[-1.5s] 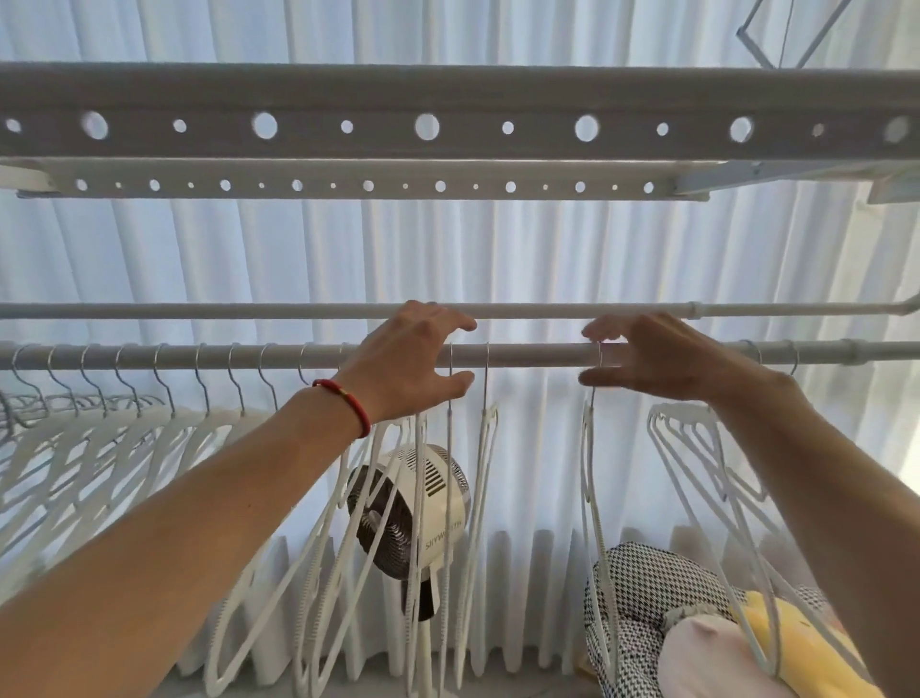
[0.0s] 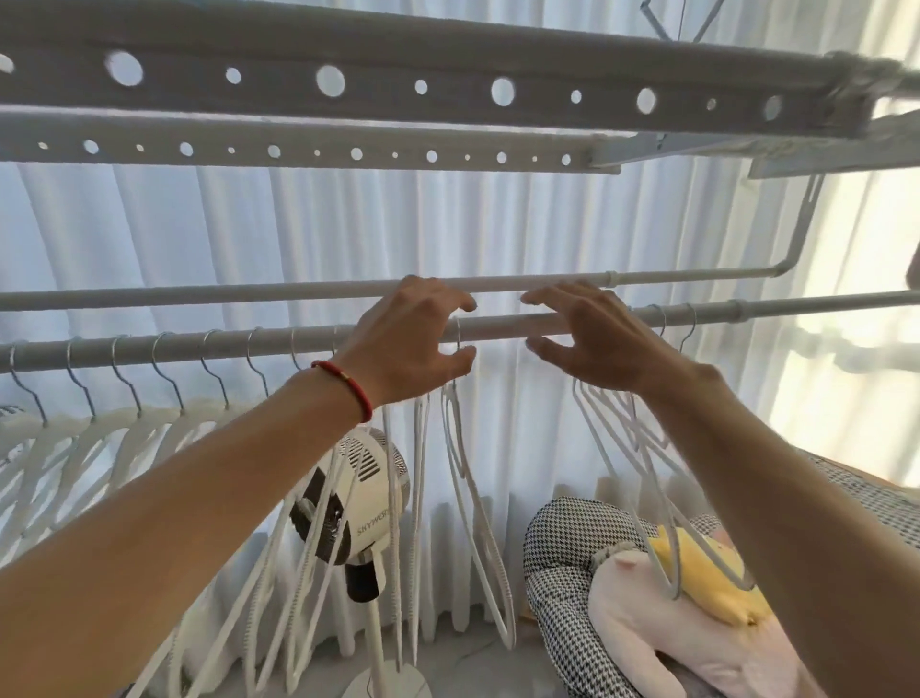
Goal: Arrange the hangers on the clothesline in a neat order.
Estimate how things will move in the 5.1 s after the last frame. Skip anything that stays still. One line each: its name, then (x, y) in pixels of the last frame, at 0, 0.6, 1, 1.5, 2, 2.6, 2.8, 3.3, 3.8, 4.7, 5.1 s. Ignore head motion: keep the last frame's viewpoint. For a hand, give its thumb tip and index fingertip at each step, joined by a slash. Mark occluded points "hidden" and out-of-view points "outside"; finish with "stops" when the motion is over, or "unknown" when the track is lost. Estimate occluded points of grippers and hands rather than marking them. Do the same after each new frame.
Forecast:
white plastic hanger: (476, 504) (628, 474) (591, 468) (617, 474) (611, 477) (495, 490) (479, 495) (479, 495) (487, 488) (499, 486) (520, 482)
white plastic hanger: (630, 482) (747, 463) (721, 453) (704, 459) (713, 468) (630, 469) (623, 469) (551, 483) (565, 478) (557, 484) (557, 484)
white plastic hanger: (668, 482) (668, 482) (656, 455) (678, 450) (725, 459) (708, 454) (708, 454) (599, 467) (611, 465) (575, 473) (559, 476)
left hand: (475, 347)/(471, 299) (640, 339)/(621, 301) (628, 343)/(612, 305) (623, 346)/(610, 297) (595, 352)/(580, 298) (509, 362)/(496, 292) (495, 365)/(479, 286) (461, 360)/(449, 297) (476, 360)/(462, 304) (484, 359)/(468, 298) (491, 359)/(473, 300)
right hand: (530, 340)/(529, 299) (666, 344)/(657, 293) (637, 339)/(629, 310) (614, 335)/(598, 308) (616, 341)/(612, 309) (556, 339)/(551, 309) (545, 339)/(536, 304) (481, 347)/(480, 311) (497, 345)/(497, 312) (538, 359)/(537, 325) (522, 354)/(526, 318)

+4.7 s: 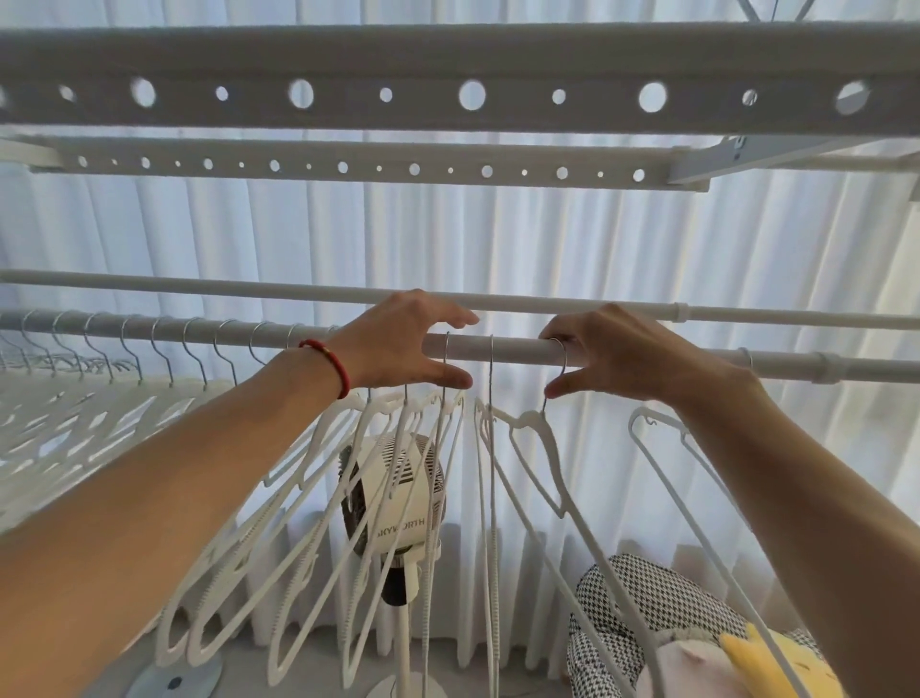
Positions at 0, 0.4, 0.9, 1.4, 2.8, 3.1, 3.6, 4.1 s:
white plastic hanger: (437, 518) (443, 519) (453, 536) stops
white plastic hanger: (563, 525) (543, 524) (544, 534) (505, 536) (530, 530) (524, 534) (540, 540) (540, 540)
white plastic hanger: (719, 533) (719, 533) (719, 533) (771, 556) (600, 531) (595, 534) (581, 532) (578, 542)
left hand: (474, 380)/(475, 315) (479, 381)/(480, 317) (494, 379)/(495, 315) (533, 381)/(526, 333) (550, 377)/(544, 334) (547, 376)/(541, 334) (535, 379)/(530, 316) (441, 345)/(451, 311)
right hand: (543, 389)/(548, 352) (527, 381)/(539, 342) (529, 386)/(546, 334) (686, 387)/(689, 345) (575, 380)/(569, 318) (574, 381)/(566, 317) (578, 387)/(571, 314) (567, 383)/(572, 330)

